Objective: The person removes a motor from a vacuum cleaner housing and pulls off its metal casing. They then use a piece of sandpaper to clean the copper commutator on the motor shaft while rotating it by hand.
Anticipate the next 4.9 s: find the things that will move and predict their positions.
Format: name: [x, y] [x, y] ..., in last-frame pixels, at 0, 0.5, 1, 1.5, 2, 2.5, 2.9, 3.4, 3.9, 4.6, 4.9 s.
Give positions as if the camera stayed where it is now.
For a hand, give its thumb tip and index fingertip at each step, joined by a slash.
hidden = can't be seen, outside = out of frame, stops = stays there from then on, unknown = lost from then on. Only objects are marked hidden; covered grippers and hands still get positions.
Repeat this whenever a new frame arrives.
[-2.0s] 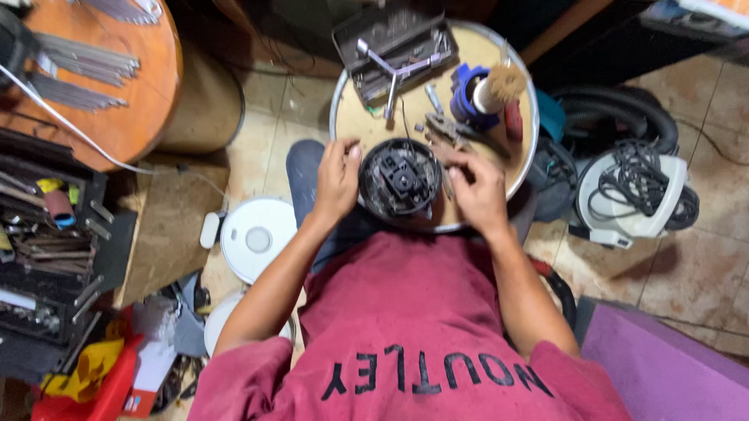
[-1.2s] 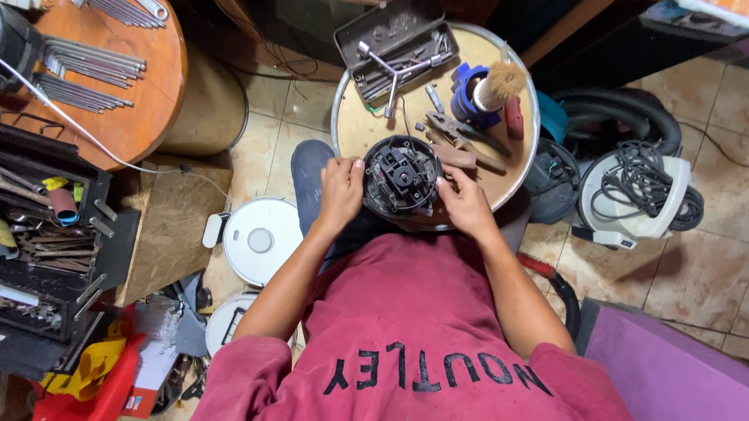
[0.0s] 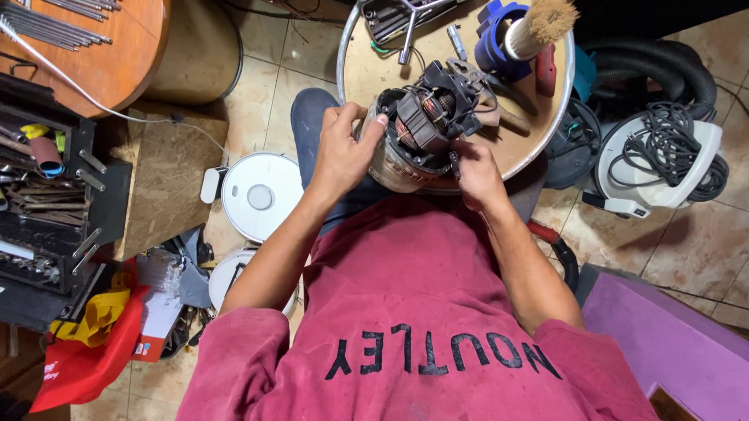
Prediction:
vacuum motor with rusty metal casing: [419, 129] [398, 131] [378, 108] [414, 110] [429, 133] [424, 123] [427, 146] [421, 135] [437, 129] [407, 102] [380, 100]
left hand: [382, 119]/[368, 112] [365, 141]/[357, 123] [361, 130]/[329, 64] [393, 140]/[379, 79] [403, 165]/[448, 85] [399, 112]/[369, 51] [388, 211]/[409, 75] [409, 199]/[423, 67] [403, 171]/[426, 103] [413, 154]/[367, 114] [379, 159]/[346, 107]
right hand: [458, 157]/[446, 141] [451, 143]/[444, 159] [496, 113]/[490, 98] [458, 130]/[466, 58] [450, 163]/[437, 80] [447, 169]/[471, 95] [431, 193]/[467, 152] [444, 206]/[469, 93] [436, 188]/[475, 77] [395, 163]/[489, 87] [485, 129]/[486, 127]

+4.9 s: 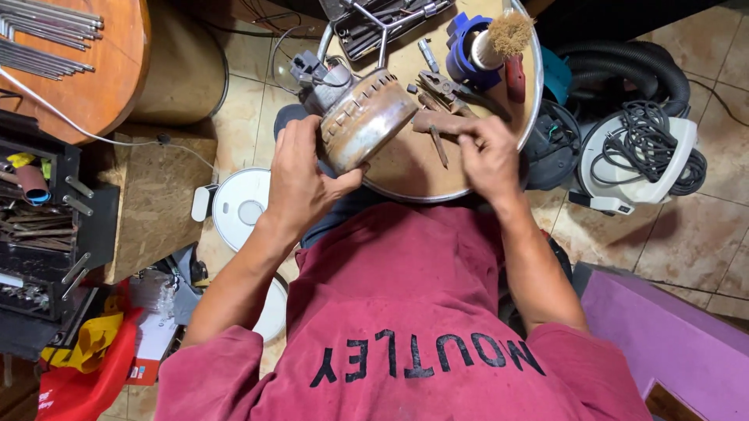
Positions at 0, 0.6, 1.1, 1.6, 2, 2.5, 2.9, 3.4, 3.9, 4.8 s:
vacuum motor with rusty metal casing: [355, 111] [370, 121] [388, 133] [388, 133] [383, 132] [381, 134] [389, 154] [400, 162] [379, 133] [384, 125]
small folded strip of sandpaper: [439, 147] [449, 149] [449, 139] [446, 130] [443, 132] [434, 130] [443, 83] [412, 38] [456, 50] [409, 109]
left hand: [358, 168]/[322, 119] [365, 184]/[345, 126] [383, 189]/[356, 139] [382, 191]/[357, 145] [380, 189]/[355, 145] [377, 191]/[353, 146] [375, 210]/[360, 176] [380, 215]/[374, 183] [374, 190]/[349, 145] [388, 180]/[367, 124]
right hand: [461, 134]/[463, 131] [450, 148]/[455, 145] [458, 136]/[461, 118] [450, 136]/[453, 120] [447, 138]/[453, 123] [435, 136]/[439, 122] [447, 92]/[450, 80] [418, 39]/[410, 24] [452, 59]/[458, 34] [419, 112]/[417, 103]

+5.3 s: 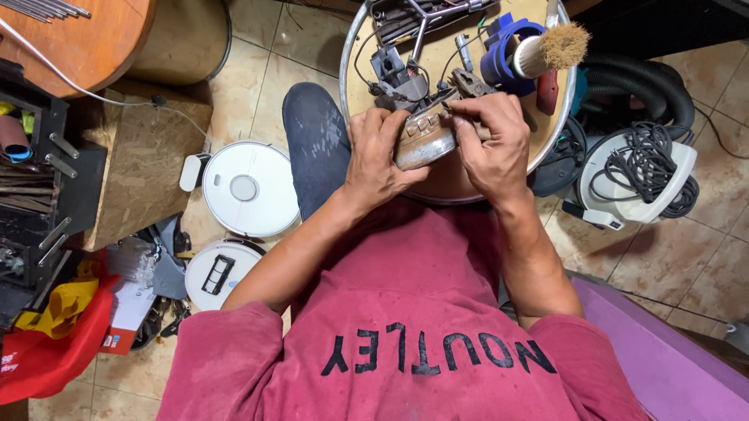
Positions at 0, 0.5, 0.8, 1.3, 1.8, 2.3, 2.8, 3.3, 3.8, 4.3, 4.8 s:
small folded strip of sandpaper: [449, 110] [425, 139] hidden hidden hidden [434, 120] hidden hidden hidden hidden hidden
right hand: [461, 119]/[454, 108] [437, 135]/[434, 125] [434, 142]/[435, 133] [431, 140]/[431, 131] [434, 134]/[434, 123] [420, 136]/[428, 125] [425, 144]/[425, 128] [434, 136]/[428, 123] [430, 124]/[428, 119] [424, 135]/[422, 119] [420, 140]/[420, 123]

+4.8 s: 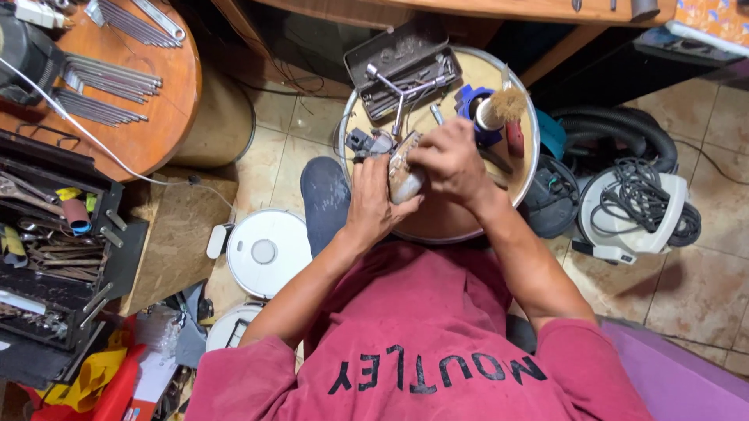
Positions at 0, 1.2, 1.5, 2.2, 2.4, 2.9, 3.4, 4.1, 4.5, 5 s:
right hand: [407, 181]/[405, 167] [410, 178]/[408, 166] [410, 180]/[406, 172] [414, 177]/[405, 171] [412, 185]/[402, 179] [410, 179]/[408, 172] [408, 174]/[410, 170] [407, 184]/[406, 171] [438, 152]/[438, 133] [434, 159]/[435, 151]

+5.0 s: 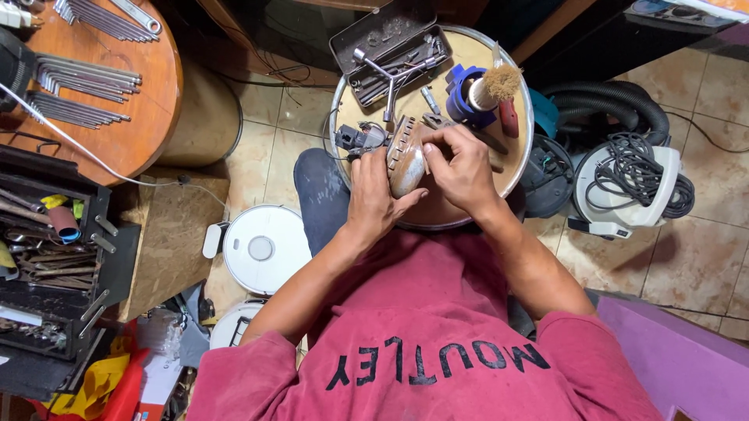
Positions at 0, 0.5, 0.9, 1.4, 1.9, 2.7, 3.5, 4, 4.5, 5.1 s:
small folded strip of sandpaper: [426, 154] [415, 166] [404, 175] hidden hidden hidden hidden hidden hidden hidden
right hand: [427, 147]/[429, 139] [421, 163]/[418, 149] [416, 183]/[404, 163] [411, 193]/[397, 172] [398, 206]/[391, 170] [397, 206]/[398, 165] [393, 206]/[398, 161] [393, 205]/[397, 163] [401, 193]/[404, 152] [393, 202]/[400, 162]

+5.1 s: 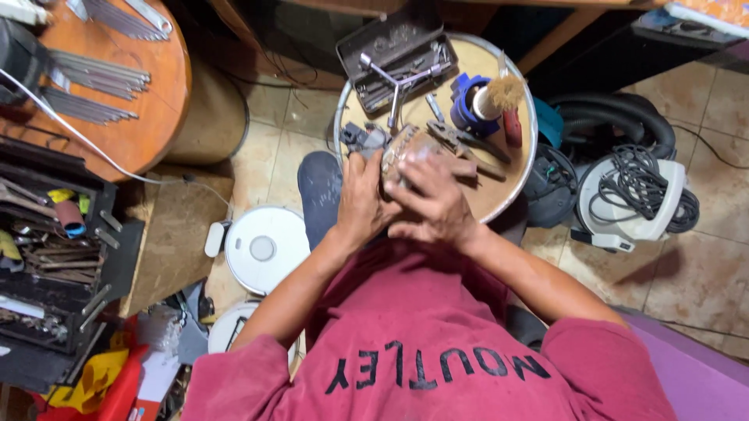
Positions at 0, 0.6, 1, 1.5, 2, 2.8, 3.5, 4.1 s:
small folded strip of sandpaper: hidden hidden hidden hidden [421, 150] [412, 159] [412, 165] [413, 169]
right hand: [390, 206]/[397, 167] [397, 206]/[404, 162] [395, 208]/[399, 166] [398, 206]/[402, 165] [433, 152]/[425, 138] [418, 156]/[413, 150] [416, 184]/[402, 168] [414, 183]/[406, 162]

